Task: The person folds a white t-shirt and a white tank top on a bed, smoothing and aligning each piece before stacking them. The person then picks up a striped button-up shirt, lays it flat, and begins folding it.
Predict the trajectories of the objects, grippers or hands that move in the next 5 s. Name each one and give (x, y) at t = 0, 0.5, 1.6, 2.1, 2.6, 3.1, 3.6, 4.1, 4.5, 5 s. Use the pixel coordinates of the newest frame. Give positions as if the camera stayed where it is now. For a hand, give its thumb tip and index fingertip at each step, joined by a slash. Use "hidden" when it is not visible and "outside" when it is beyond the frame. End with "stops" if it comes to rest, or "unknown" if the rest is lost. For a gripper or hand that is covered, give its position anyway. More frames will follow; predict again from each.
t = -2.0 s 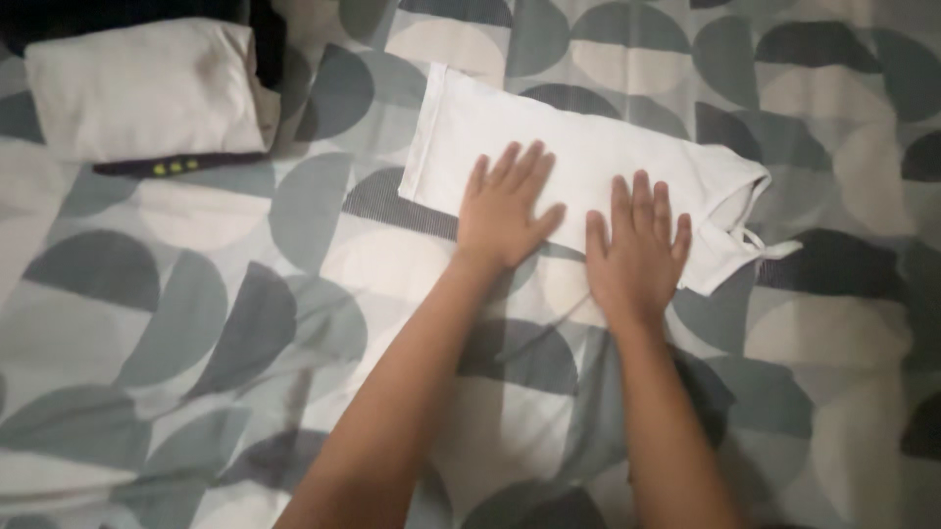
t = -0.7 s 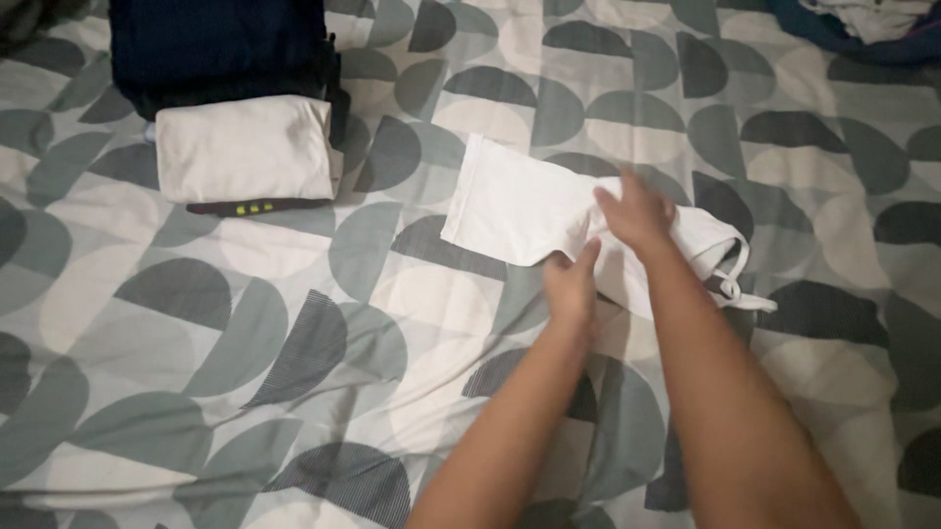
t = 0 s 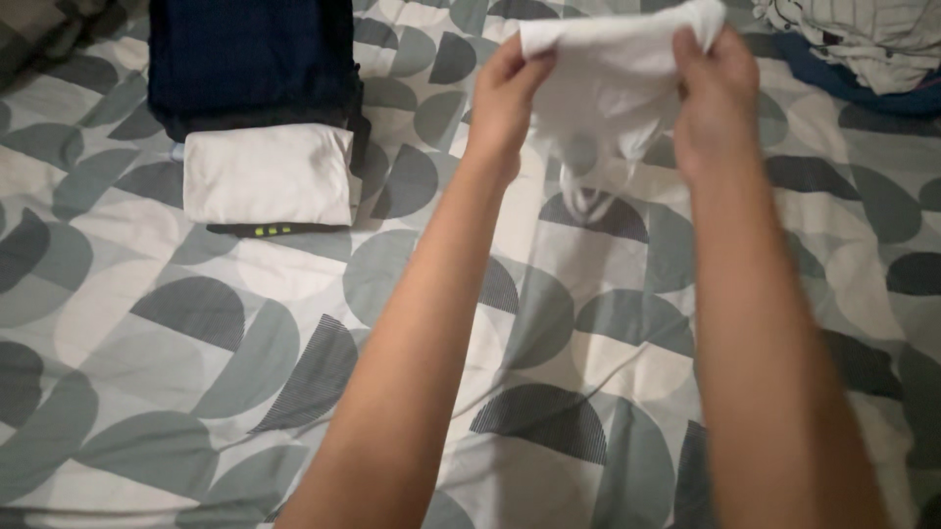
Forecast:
white tank top: (610, 85) (559, 231) (567, 227) (570, 225) (565, 211) (565, 211) (565, 211) (564, 223) (568, 221) (596, 135)
left hand: (547, 63)/(551, 41) (512, 274)/(507, 250) (519, 223)/(505, 195) (507, 255)/(503, 245) (542, 261)/(540, 221) (549, 249)/(534, 211) (547, 206)/(527, 171) (539, 218)/(494, 186) (532, 218)/(504, 196) (534, 157)/(536, 136)
right hand: (676, 44)/(675, 28) (594, 271)/(597, 276) (602, 233)/(618, 210) (613, 276)/(617, 257) (542, 260)/(542, 225) (561, 244)/(575, 212) (574, 206)/(592, 178) (610, 210)/(639, 199) (608, 221)/(601, 221) (644, 174)/(646, 146)

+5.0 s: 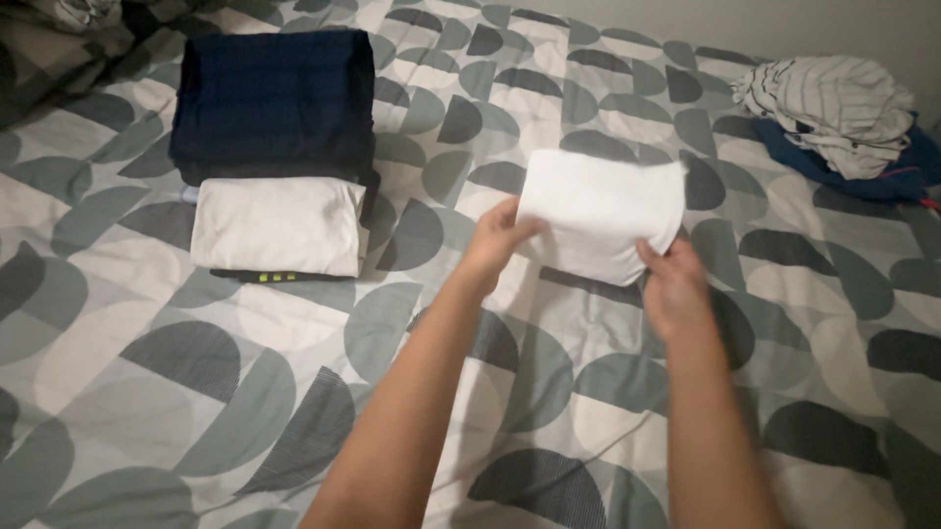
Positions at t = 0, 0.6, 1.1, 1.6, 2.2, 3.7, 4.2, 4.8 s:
white tank top: (600, 213) (573, 295) (574, 298) (571, 292) (575, 300) (563, 295) (495, 264) (327, 221)
left hand: (540, 227)/(542, 207) (526, 289)/(521, 276) (532, 291)/(517, 268) (537, 308)/(541, 279) (547, 324)/(526, 280) (521, 313)/(511, 304) (424, 279)/(412, 234) (237, 238)/(237, 213)
right hand: (643, 249)/(643, 223) (612, 314)/(606, 307) (609, 308)/(631, 292) (583, 321)/(590, 293) (554, 331)/(589, 304) (611, 334)/(607, 328) (500, 299)/(516, 271) (336, 235)/(363, 202)

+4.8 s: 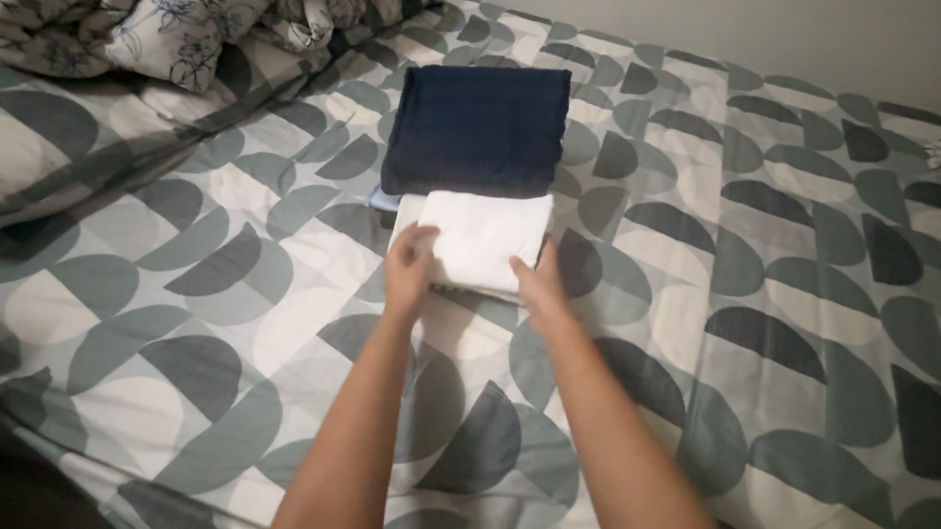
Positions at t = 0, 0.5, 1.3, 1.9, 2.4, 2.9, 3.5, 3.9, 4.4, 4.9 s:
white tank top: (482, 240) (479, 242) (457, 240) stops
striped button-up shirt: outside outside outside outside outside outside outside outside (929, 222) (864, 209)
left hand: (430, 250)/(433, 227) (424, 256)/(438, 217) (724, 405)/(718, 359) (821, 337)/(822, 305) (849, 279)/(844, 255) (852, 257)/(846, 234) (855, 253)/(843, 227) unknown
right hand: (511, 259)/(538, 231) (505, 264)/(514, 221) (745, 387)/(771, 360) (828, 330)/(855, 312) (857, 278)/(891, 264) (866, 251)/(891, 247) (899, 228)/(933, 221) (899, 230)/outside (924, 214)/(923, 214) (782, 181)/(781, 168)

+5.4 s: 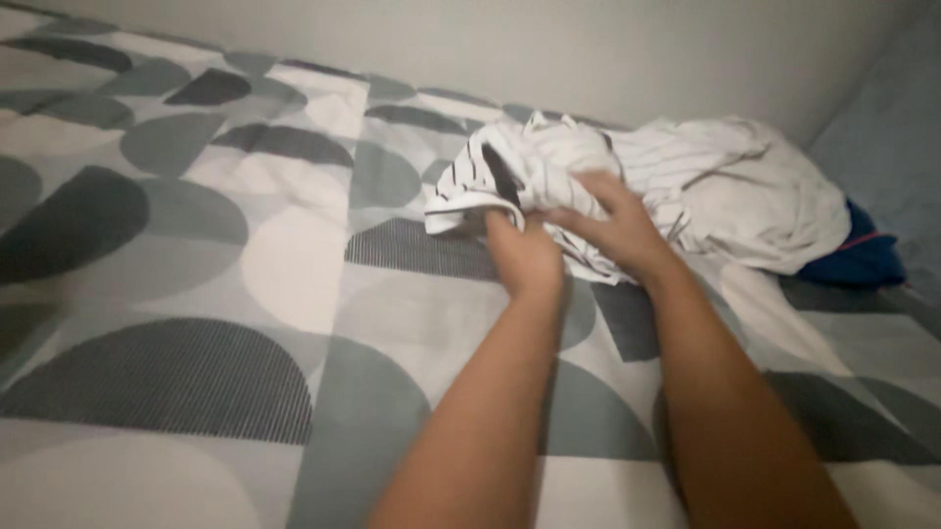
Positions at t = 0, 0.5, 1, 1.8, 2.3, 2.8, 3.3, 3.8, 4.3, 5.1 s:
striped button-up shirt: (566, 184) (637, 149) (588, 221) (569, 223) (549, 304) outside hidden hidden hidden hidden
left hand: (533, 212)/(513, 198) (450, 87)/(420, 103) (592, 174)/(569, 138) (561, 367)/(559, 335) (503, 498)/(496, 486) outside unknown
right hand: (559, 221)/(566, 186) (770, 99)/(733, 92) (666, 220)/(683, 182) (651, 343)/(668, 318) (584, 475)/(596, 466) outside unknown

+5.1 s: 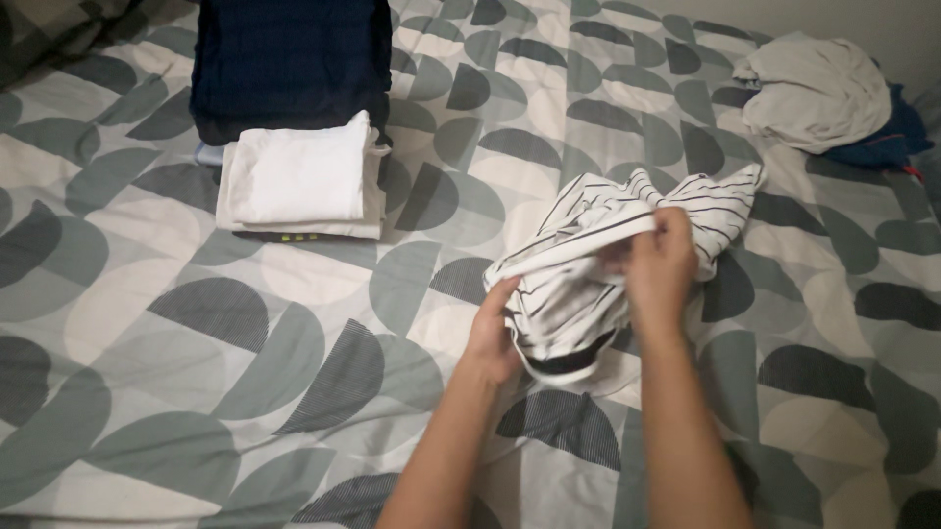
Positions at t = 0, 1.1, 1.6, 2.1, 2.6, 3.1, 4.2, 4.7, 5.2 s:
striped button-up shirt: (610, 257) (598, 263) (598, 278) (580, 255) (619, 280) (620, 304) (619, 312) (620, 317) (608, 320)
left hand: (515, 277)/(540, 269) (493, 291)/(527, 284) (543, 369)/(542, 339) (432, 227)/(453, 217) (571, 459)/(578, 451) (538, 312)/(543, 345) (553, 338)/(560, 303) (561, 311)/(501, 275) (501, 267)/(499, 266)
right hand: (637, 221)/(642, 224) (587, 299)/(594, 294) (604, 297)/(599, 282) (720, 303)/(714, 302) (594, 281)/(611, 262) (673, 311)/(678, 298) (583, 289)/(576, 276) (570, 308)/(595, 306) (624, 297)/(640, 285)

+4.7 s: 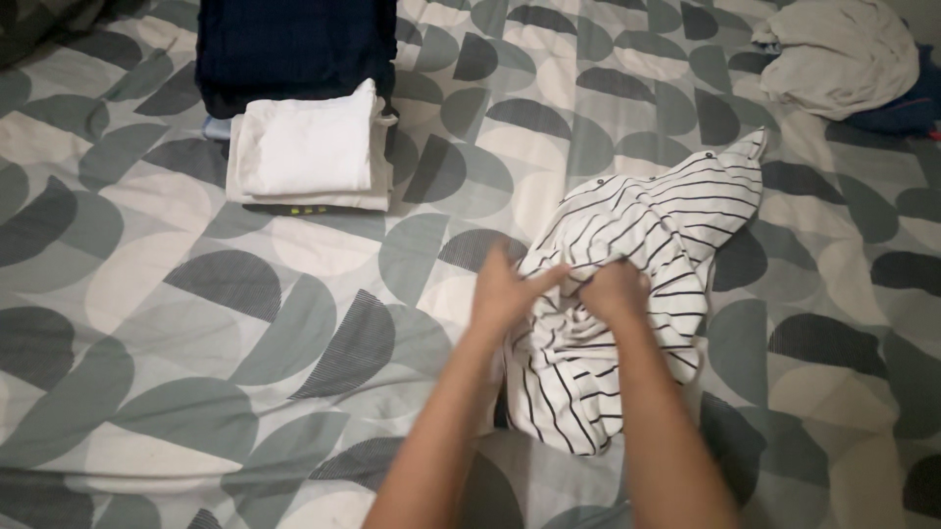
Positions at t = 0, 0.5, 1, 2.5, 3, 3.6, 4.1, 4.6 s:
left hand: (567, 279)/(507, 246) (507, 239)/(505, 238) (550, 273)/(539, 269) (526, 298)/(537, 302) (547, 293)/(564, 282) (533, 271)/(523, 250) (485, 248)/(472, 215) (553, 272)/(547, 240)
right hand: (576, 280)/(600, 278) (630, 265)/(646, 253) (600, 279)/(602, 289) (575, 285)/(578, 280) (611, 216)/(625, 208) (607, 226)/(603, 225) (702, 211)/(710, 212) (558, 313)/(550, 292)

